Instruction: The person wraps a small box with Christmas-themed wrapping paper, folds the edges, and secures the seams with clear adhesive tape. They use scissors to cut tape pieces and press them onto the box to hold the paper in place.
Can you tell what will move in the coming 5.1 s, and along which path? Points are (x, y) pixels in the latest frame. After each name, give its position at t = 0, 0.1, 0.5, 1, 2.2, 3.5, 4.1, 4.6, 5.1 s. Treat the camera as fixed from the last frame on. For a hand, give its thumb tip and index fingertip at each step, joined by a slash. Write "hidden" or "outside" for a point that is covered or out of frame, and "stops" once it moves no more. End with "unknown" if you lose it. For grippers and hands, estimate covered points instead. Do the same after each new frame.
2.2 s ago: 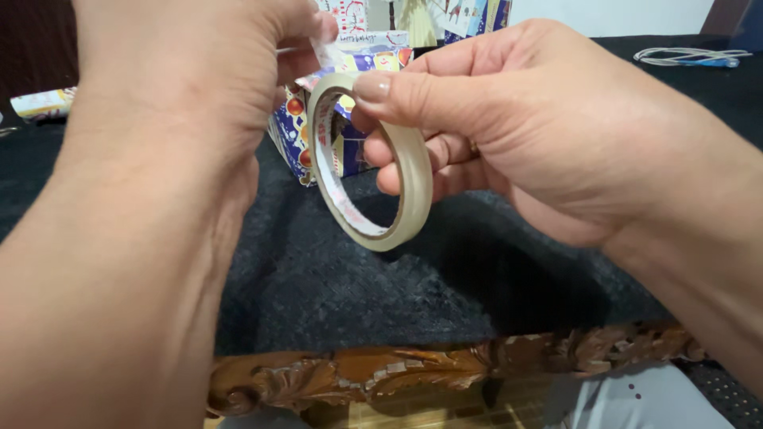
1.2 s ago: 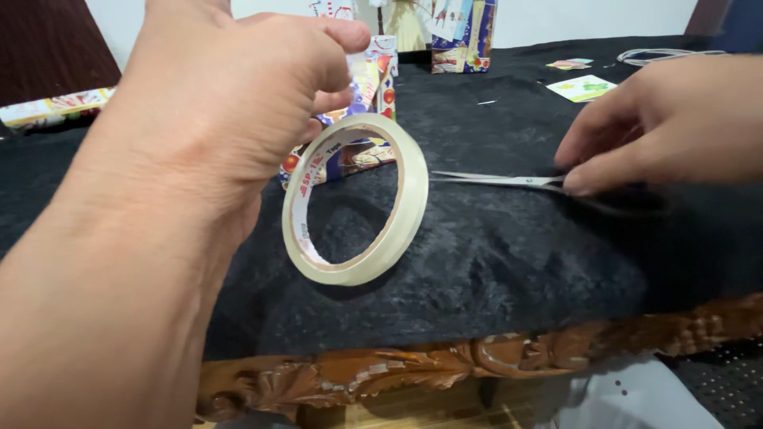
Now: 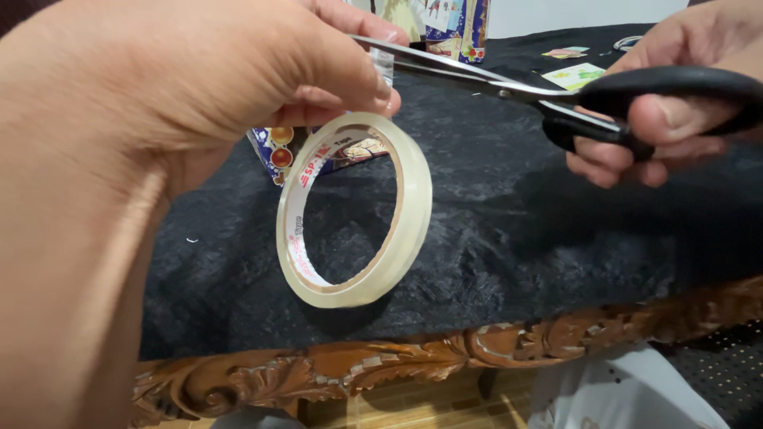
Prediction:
roll of clear adhesive tape: (354, 210) (352, 211) (345, 231) (356, 194) hidden (239, 202) (240, 202) (246, 199) (236, 202)
black-handled scissors: (542, 99) (541, 99) (597, 110) (560, 166) (604, 159) (604, 159) (604, 159) (604, 159) hidden
box wrapped in blue Christmas paper: (316, 133) (316, 133) (316, 133) (316, 133) (316, 133) (311, 113) (306, 115) (304, 109) (310, 102)
left hand: (378, 90)/(372, 65) (380, 97)/(376, 67) (344, 110)/(351, 65) (334, 52)/(333, 51) unknown
right hand: (627, 136)/(623, 149) (616, 141)/(630, 142) (633, 147)/(645, 126) (591, 170)/(617, 138) (447, 6)/(436, 32) (367, 123)/(348, 125) (344, 120)/(333, 128) (338, 122)/(330, 124) (339, 129)/(334, 133)

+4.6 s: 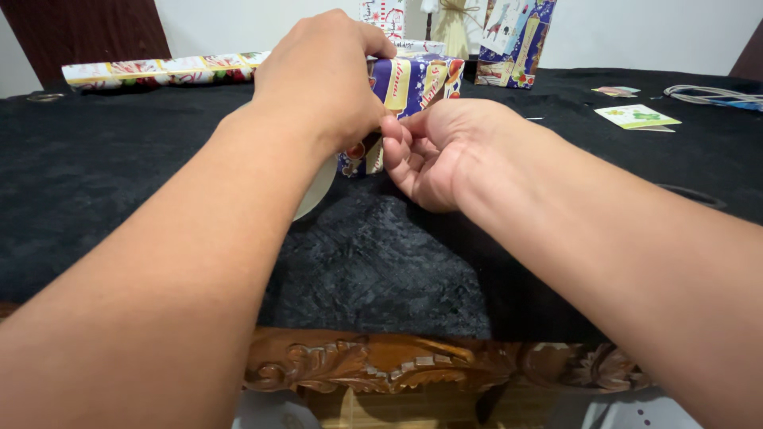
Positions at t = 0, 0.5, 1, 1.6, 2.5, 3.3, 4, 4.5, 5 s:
roll of clear adhesive tape: (306, 181) (296, 183) (281, 176) (268, 186) (411, 187) (370, 234) (377, 225) (396, 227) (399, 240)
black-handled scissors: (684, 195) hidden hidden hidden hidden (591, 193) (629, 150) (628, 141) (599, 160)
box wrapped in blue Christmas paper: (396, 105) (401, 99) (403, 102) (426, 119) stops
left hand: (379, 125)/(384, 56) (382, 126)/(379, 56) (390, 135)/(374, 60) (392, 105)/outside (435, 8)/(411, 19) (475, 132)/(490, 38) (429, 109)/(428, 98) (443, 109)/(447, 104) (438, 123)/(438, 90)
right hand: (402, 123)/(396, 123) (398, 129)/(394, 132) (417, 122)/(413, 127) (521, 95)/(495, 100) (466, 97)/(438, 155) (639, 225)/(659, 201) (719, 175)/(670, 219) (701, 164)/(676, 221) (647, 195)/(662, 216)

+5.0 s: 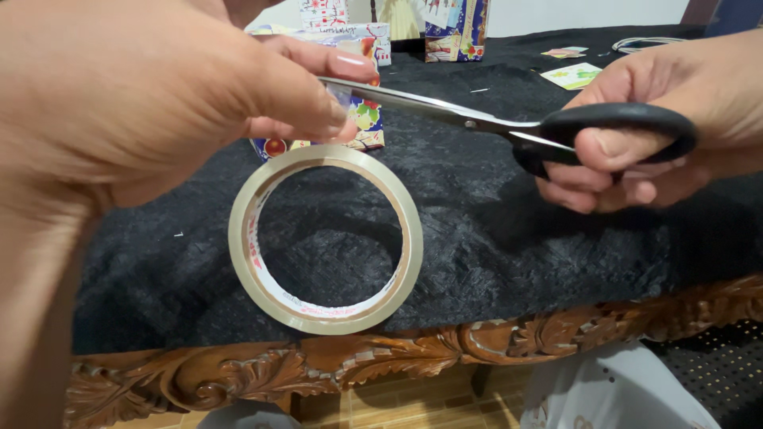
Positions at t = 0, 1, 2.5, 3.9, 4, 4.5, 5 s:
roll of clear adhesive tape: (325, 240) (343, 236) (226, 224) (254, 222) (252, 220) stops
black-handled scissors: (510, 129) (537, 160) (537, 160) hidden hidden hidden hidden
box wrapped in blue Christmas paper: (328, 107) (328, 107) (328, 107) (339, 101) (340, 100) (346, 99) (347, 95)
left hand: (342, 113)/(342, 78) outside (279, 32)/(263, 54) (344, 92)/(304, 41) (345, 91)/(304, 45) (336, 83)/(305, 41) (340, 82)/(303, 40)
right hand: (580, 156)/(603, 176) (425, 49)/(413, 76) (402, 33)/(395, 51) (372, 81)/(363, 90) (374, 80)/(363, 88) (384, 73)/(366, 73) (392, 91)/(372, 84)

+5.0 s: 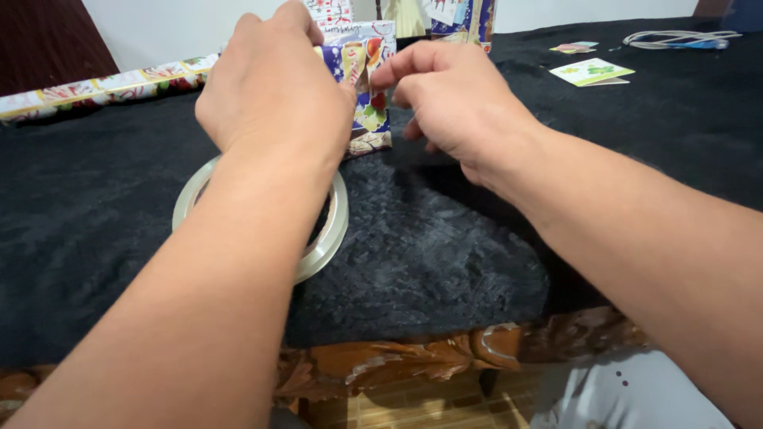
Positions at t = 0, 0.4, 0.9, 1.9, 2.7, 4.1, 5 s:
roll of clear adhesive tape: (260, 216) (300, 215) (357, 224) (385, 155) (377, 167) (289, 238) (283, 241)
black-handled scissors: hidden hidden hidden hidden (539, 166) (507, 92) (541, 162)
box wrapped in blue Christmas paper: (354, 95) (330, 107) stops
left hand: (347, 81)/(310, 40) outside/(268, 14) outside outside/(332, 6) outside (324, 93)/(335, 53) (295, 88)/(307, 6)
right hand: (400, 91)/(379, 83) (359, 93)/(346, 116) (346, 92)/(322, 104) (377, 15)/(354, 56) (552, 184)/(591, 161) (580, 119)/(590, 142) (521, 144)/(544, 140)

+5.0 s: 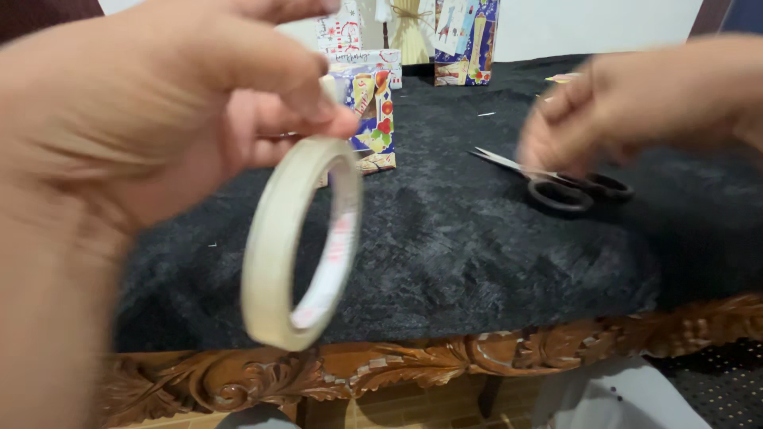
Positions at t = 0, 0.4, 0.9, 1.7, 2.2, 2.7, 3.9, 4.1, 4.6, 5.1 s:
roll of clear adhesive tape: (303, 242) (388, 250) (361, 249) (319, 185) (327, 185) (281, 161) (379, 157) (379, 160) (373, 152) (304, 137)
box wrapped in blue Christmas paper: (348, 123) hidden hidden (355, 134) (358, 128) (331, 124) stops
left hand: (319, 108)/(330, 38) (392, 106)/(413, 58) (369, 119)/(378, 103) (363, 94)/(338, 61) (366, 92)/(338, 56) (356, 107)/(320, 95) (362, 53)/(365, 72) (358, 43)/(352, 58) (341, 15)/(305, 10) (310, 19)/(291, 34)
right hand: (520, 160)/(542, 157) outside/(395, 22) (412, 37)/(413, 57) (396, 92)/(399, 99) (401, 91)/(404, 103) (397, 102)/(404, 106) (401, 107)/(383, 84) (403, 106)/(385, 82) (396, 145)/(380, 127) (564, 198)/(607, 177)

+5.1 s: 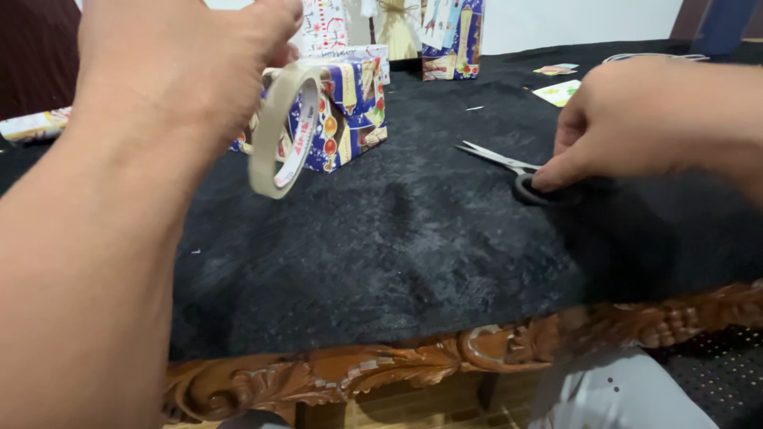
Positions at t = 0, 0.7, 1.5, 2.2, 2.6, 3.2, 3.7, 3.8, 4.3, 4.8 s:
roll of clear adhesive tape: (286, 130) (303, 149) (340, 178) (343, 179) (329, 189) (306, 195) (323, 193) (318, 192) (287, 170) (294, 170)
black-handled scissors: (525, 170) (526, 103) (484, 86) (484, 73) (523, 112) (492, 166) (492, 166) (492, 166) hidden hidden
left hand: (287, 8)/(268, 24) (279, 34)/(273, 40) (281, 60)/(306, 33) (309, 75)/(311, 49) (290, 50)/(298, 27) outside/(306, 10) (293, 2)/(334, 33) (298, 16)/(330, 43) (327, 53)/(311, 70) (336, 104)/(311, 90)
right hand: (550, 187)/(592, 165) (550, 136)/(583, 149) (537, 139)/(544, 112) (522, 131)/(557, 105) (555, 148)/(583, 132) (427, 42)/(432, 64) (349, 24)/(355, 47) (349, 38)/(353, 56) (366, 93)/(367, 102) (354, 97)/(360, 105)

